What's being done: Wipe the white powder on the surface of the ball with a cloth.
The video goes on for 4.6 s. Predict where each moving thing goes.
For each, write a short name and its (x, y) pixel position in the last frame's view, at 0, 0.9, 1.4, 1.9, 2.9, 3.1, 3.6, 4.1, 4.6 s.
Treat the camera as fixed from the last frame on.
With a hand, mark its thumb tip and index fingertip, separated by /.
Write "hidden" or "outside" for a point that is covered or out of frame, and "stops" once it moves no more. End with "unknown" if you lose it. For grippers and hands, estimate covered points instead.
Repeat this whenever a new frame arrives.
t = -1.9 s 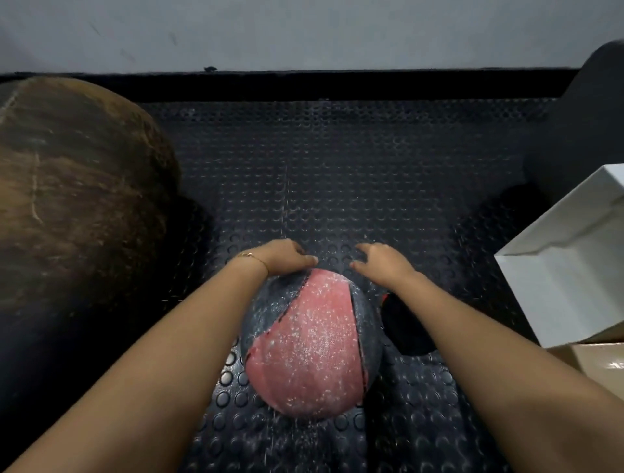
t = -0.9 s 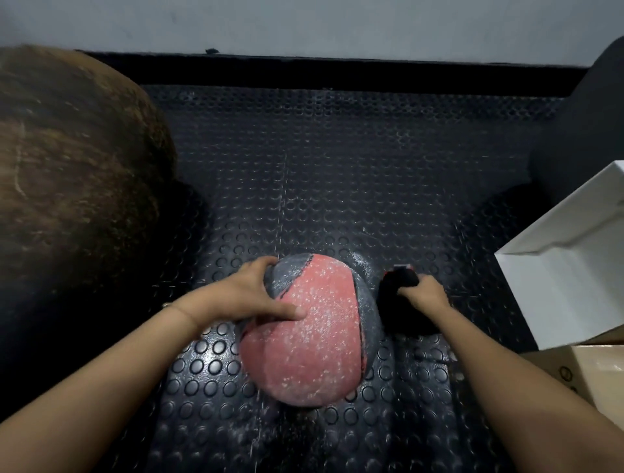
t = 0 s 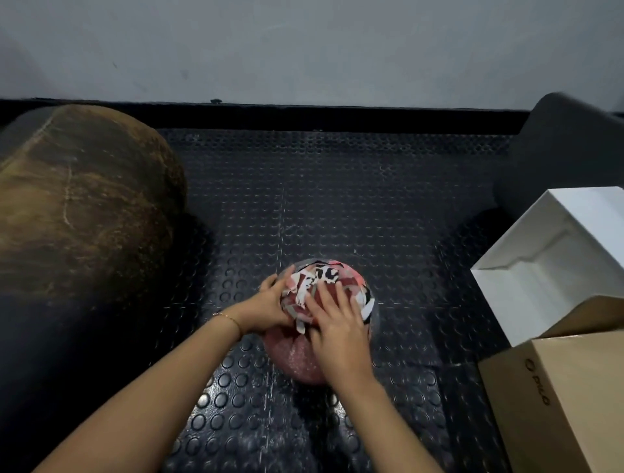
red and black medicine ball: (317, 322) (306, 324) (309, 321) (313, 319) (287, 306) (288, 299) (295, 286) (291, 285) (296, 282)
patterned cloth with black backing: (327, 291) (311, 263) (305, 249) (303, 246) (333, 256) (338, 271) (325, 255) (318, 264) (309, 231)
left hand: (309, 333)/(293, 268) (289, 333)/(272, 271) (303, 328)/(281, 267) (303, 320)/(286, 263) (274, 313)/(264, 250) (288, 306)/(254, 255) (295, 271)/(263, 242) (290, 268)/(255, 244) (286, 289)/(273, 224)
right hand: (304, 336)/(303, 298) (304, 275)/(303, 255) (308, 249)/(313, 254) (306, 246)/(312, 253) (332, 262)/(330, 271) (331, 285)/(338, 278) (309, 276)/(320, 248) (303, 297)/(308, 262) (312, 231)/(315, 230)

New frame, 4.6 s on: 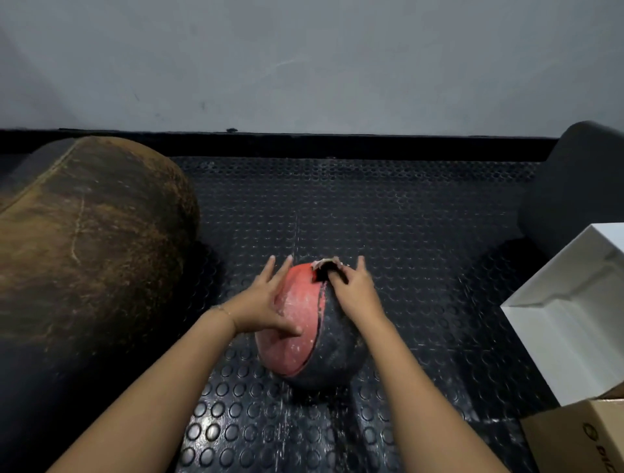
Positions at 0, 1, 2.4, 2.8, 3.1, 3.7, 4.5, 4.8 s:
red and black medicine ball: (313, 325) (315, 325) (302, 375) (309, 370) (307, 375) (307, 370) (310, 359) (312, 347)
patterned cloth with black backing: (331, 271) (381, 299) (332, 309) (320, 291) (297, 295) (310, 294) (330, 289) (385, 337)
left hand: (303, 333)/(289, 259) (305, 336)/(276, 276) (302, 423)/(268, 321) (315, 411)/(280, 317) (313, 414)/(274, 318) (308, 408)/(275, 312) (314, 381)/(287, 297) (324, 345)/(297, 280)
right hand: (331, 267)/(333, 265) (374, 302)/(372, 307) (316, 320)/(318, 299) (319, 291)/(322, 293) (307, 299)/(304, 294) (299, 298)/(298, 290) (331, 295)/(329, 286) (378, 344)/(365, 354)

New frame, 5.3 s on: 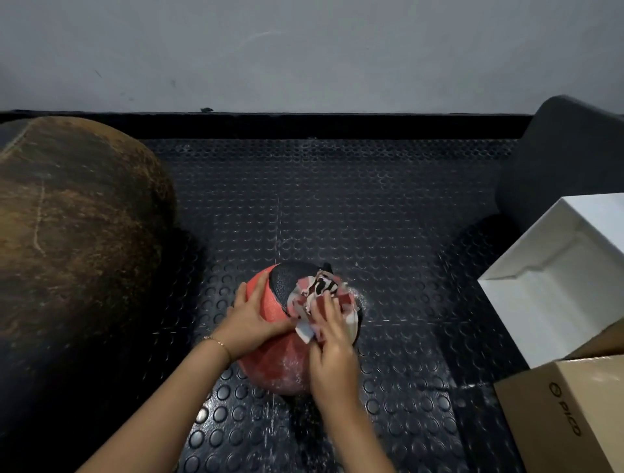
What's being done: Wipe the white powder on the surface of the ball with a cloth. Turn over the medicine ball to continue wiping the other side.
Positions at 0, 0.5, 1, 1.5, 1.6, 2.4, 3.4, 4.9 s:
red and black medicine ball: (293, 328) (289, 327) (293, 371) (298, 365) (287, 359) (331, 326) (313, 309) (304, 314)
patterned cloth with black backing: (324, 300) (323, 283) (333, 301) (322, 287) (322, 292) (402, 310) (347, 248) (324, 271)
left hand: (300, 327)/(270, 267) (304, 328)/(254, 277) (293, 382)/(254, 308) (304, 362)/(257, 302) (293, 342)/(254, 294) (315, 324)/(292, 285) (326, 305)/(298, 247) (304, 323)/(278, 259)
right hand: (313, 330)/(317, 289) (325, 293)/(328, 273) (334, 301)/(328, 305) (325, 288)/(325, 288) (317, 309)/(314, 295) (398, 316)/(390, 324) (340, 252)/(344, 247) (315, 290)/(313, 260)

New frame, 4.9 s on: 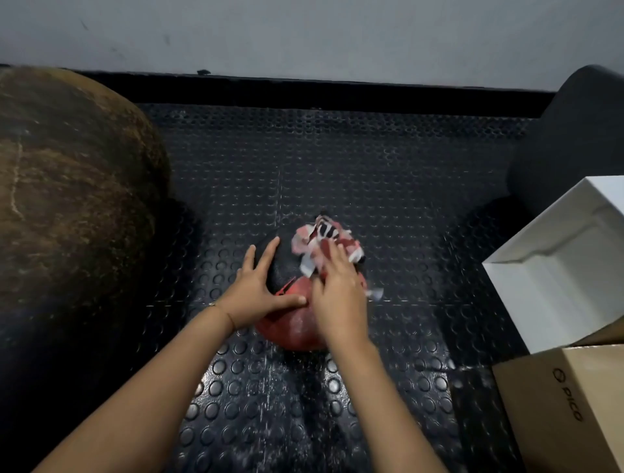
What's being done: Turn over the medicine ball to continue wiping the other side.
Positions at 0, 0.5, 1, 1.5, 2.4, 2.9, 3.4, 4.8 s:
red and black medicine ball: (304, 292) (294, 300) (283, 308) (277, 315) (277, 303) (276, 303) (282, 282) (313, 286)
patterned cloth with black backing: (328, 247) (308, 249) (312, 257) (320, 274) (282, 264) (319, 271) (343, 268) (344, 232)
left hand: (305, 301)/(278, 233) (307, 294)/(273, 233) (288, 325)/(266, 246) (255, 310)/(267, 237) (280, 317)/(278, 250) (271, 315)/(282, 236) (250, 249)/(238, 229) (314, 277)/(261, 237)
right hand: (317, 267)/(317, 235) (298, 268)/(301, 240) (301, 278)/(303, 248) (306, 297)/(319, 264) (274, 285)/(271, 249) (306, 294)/(316, 265) (342, 266)/(334, 282) (333, 253)/(340, 227)

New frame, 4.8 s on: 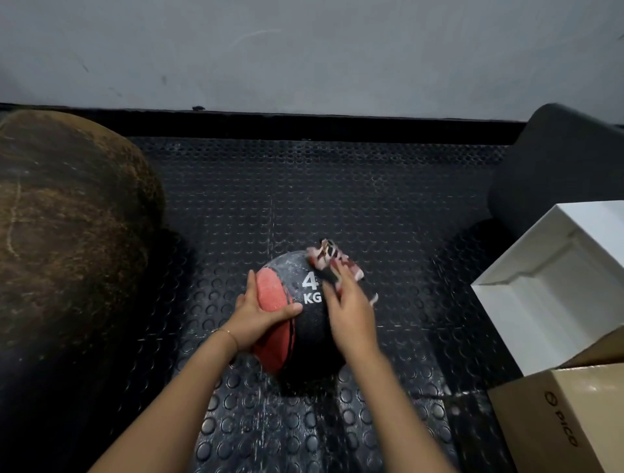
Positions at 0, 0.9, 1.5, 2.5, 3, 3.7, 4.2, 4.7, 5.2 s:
red and black medicine ball: (306, 316) (310, 320) (316, 329) (320, 324) (323, 326) (323, 323) (324, 325) (300, 329) (293, 322)
patterned cloth with black backing: (334, 261) (330, 256) (313, 289) (331, 264) (301, 285) (310, 290) (338, 255) (319, 284) (330, 278)
left hand: (306, 308)/(254, 267) (313, 323)/(281, 262) (305, 348)/(280, 275) (341, 328)/(280, 270) (324, 324)/(280, 281) (329, 337)/(279, 273) (328, 346)/(280, 272) (318, 340)/(282, 266) (297, 328)/(267, 260)
right hand: (324, 282)/(331, 256) (325, 271)/(324, 252) (311, 312)/(297, 281) (322, 278)/(321, 259) (293, 305)/(283, 298) (301, 309)/(298, 296) (344, 249)/(346, 258) (306, 298)/(305, 283) (332, 294)/(326, 293)

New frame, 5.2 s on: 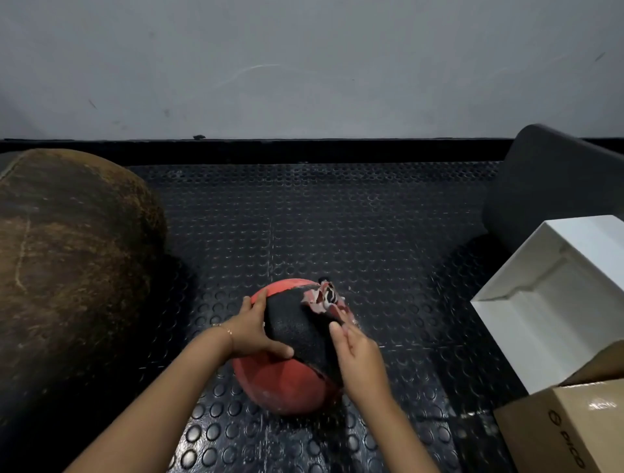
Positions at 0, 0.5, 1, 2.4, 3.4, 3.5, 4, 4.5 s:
red and black medicine ball: (293, 346) (295, 356) (281, 361) (262, 356) (253, 355) stops
patterned cloth with black backing: (327, 301) (289, 285) (299, 290) (320, 301) (255, 283) (262, 280) (298, 295) (261, 281)
left hand: (297, 353)/(266, 285) (307, 359)/(267, 290) (283, 379)/(248, 300) (269, 353)/(234, 288) (254, 393)/(231, 297) (252, 394)/(231, 299) stops
right hand: (329, 318)/(324, 316) (285, 277)/(285, 287) (293, 301)/(292, 302) (313, 306)/(306, 306) (257, 292)/(260, 286) (269, 277)/(271, 284) (305, 298)/(299, 312) (264, 281)/(265, 281)

